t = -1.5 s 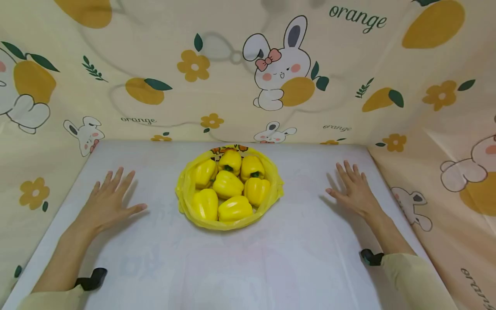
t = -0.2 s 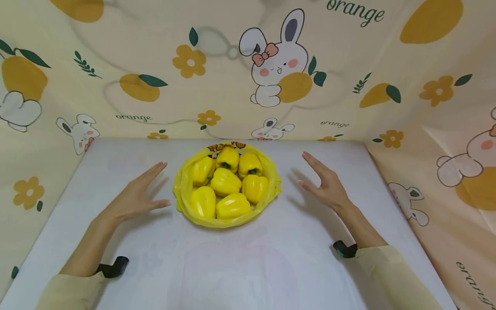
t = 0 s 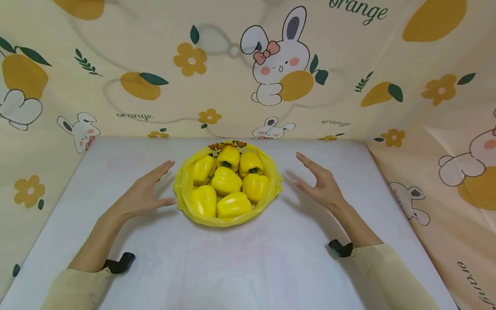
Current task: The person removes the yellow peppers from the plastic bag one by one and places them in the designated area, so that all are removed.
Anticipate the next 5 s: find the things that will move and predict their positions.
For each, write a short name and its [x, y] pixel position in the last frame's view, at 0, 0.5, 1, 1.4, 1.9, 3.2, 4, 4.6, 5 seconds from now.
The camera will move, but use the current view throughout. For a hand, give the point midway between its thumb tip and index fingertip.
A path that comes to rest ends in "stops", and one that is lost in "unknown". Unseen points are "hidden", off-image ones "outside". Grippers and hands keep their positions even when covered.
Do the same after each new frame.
yellow bell pepper: [256, 187] [256, 187] [256, 187] [256, 187] [254, 187] [262, 176] [277, 160] [285, 152] [287, 149]
left hand: [181, 182] [193, 182] [199, 181] unknown
right hand: [299, 169] [284, 174] [272, 179] [264, 183] [258, 186] [267, 176] [281, 160] [290, 150] [291, 147]

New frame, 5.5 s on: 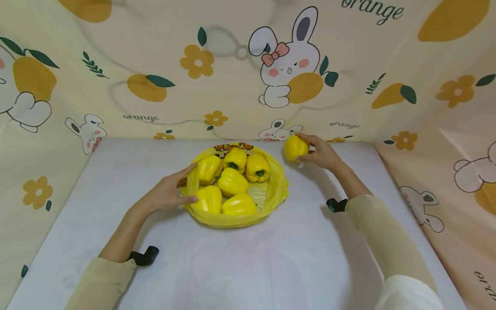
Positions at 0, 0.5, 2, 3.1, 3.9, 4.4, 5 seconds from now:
right hand: [299, 146] [302, 146] [311, 143] [292, 146] [268, 160] [265, 160] [263, 161]

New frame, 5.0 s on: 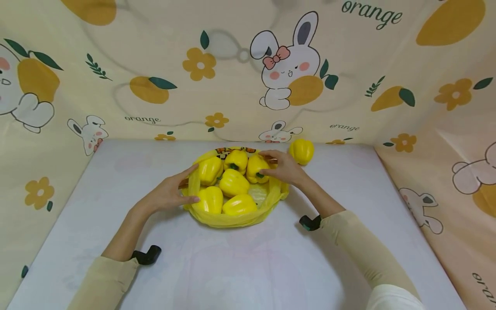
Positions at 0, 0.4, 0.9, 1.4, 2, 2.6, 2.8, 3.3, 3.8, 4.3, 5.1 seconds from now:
yellow bell pepper: [258, 169] [258, 169] [259, 169] [263, 165] [272, 159] [291, 150] [297, 146] [311, 142] [321, 143] [325, 144] [325, 153]
right hand: [264, 163] [262, 163] [263, 165] [267, 161] [276, 154] [295, 145] [301, 141] [315, 137] [326, 138] [330, 140] [330, 148]

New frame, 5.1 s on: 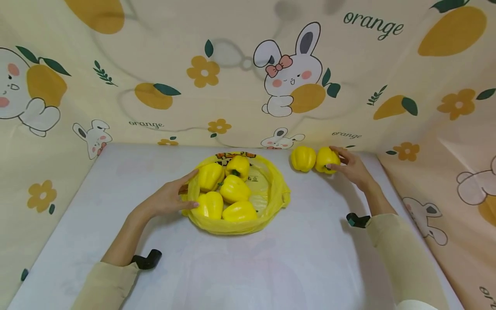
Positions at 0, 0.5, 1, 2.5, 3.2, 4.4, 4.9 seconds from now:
right hand: [333, 155] [333, 156] [334, 153] [293, 151] [267, 159] [244, 163] [246, 163]

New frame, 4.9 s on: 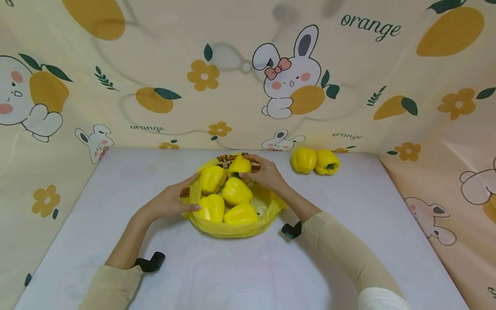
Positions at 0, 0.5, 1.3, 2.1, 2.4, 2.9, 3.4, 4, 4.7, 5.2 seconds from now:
yellow bell pepper: [240, 166] [243, 164] [260, 156] [292, 150] [302, 150] [316, 149] [333, 148] [343, 147] [350, 155] [348, 161]
right hand: [246, 165] [251, 160] [269, 152] [301, 147] [311, 144] [327, 144] [343, 142] [356, 141] [365, 150] [361, 157]

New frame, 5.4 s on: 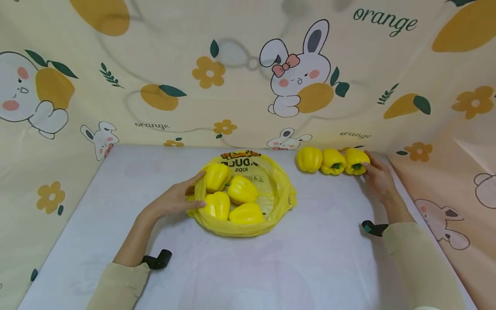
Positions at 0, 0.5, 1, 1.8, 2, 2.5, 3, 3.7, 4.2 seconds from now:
right hand: [370, 157] [372, 154] [370, 148] [340, 156] [328, 159] [303, 165] [279, 177] [258, 184] [253, 186]

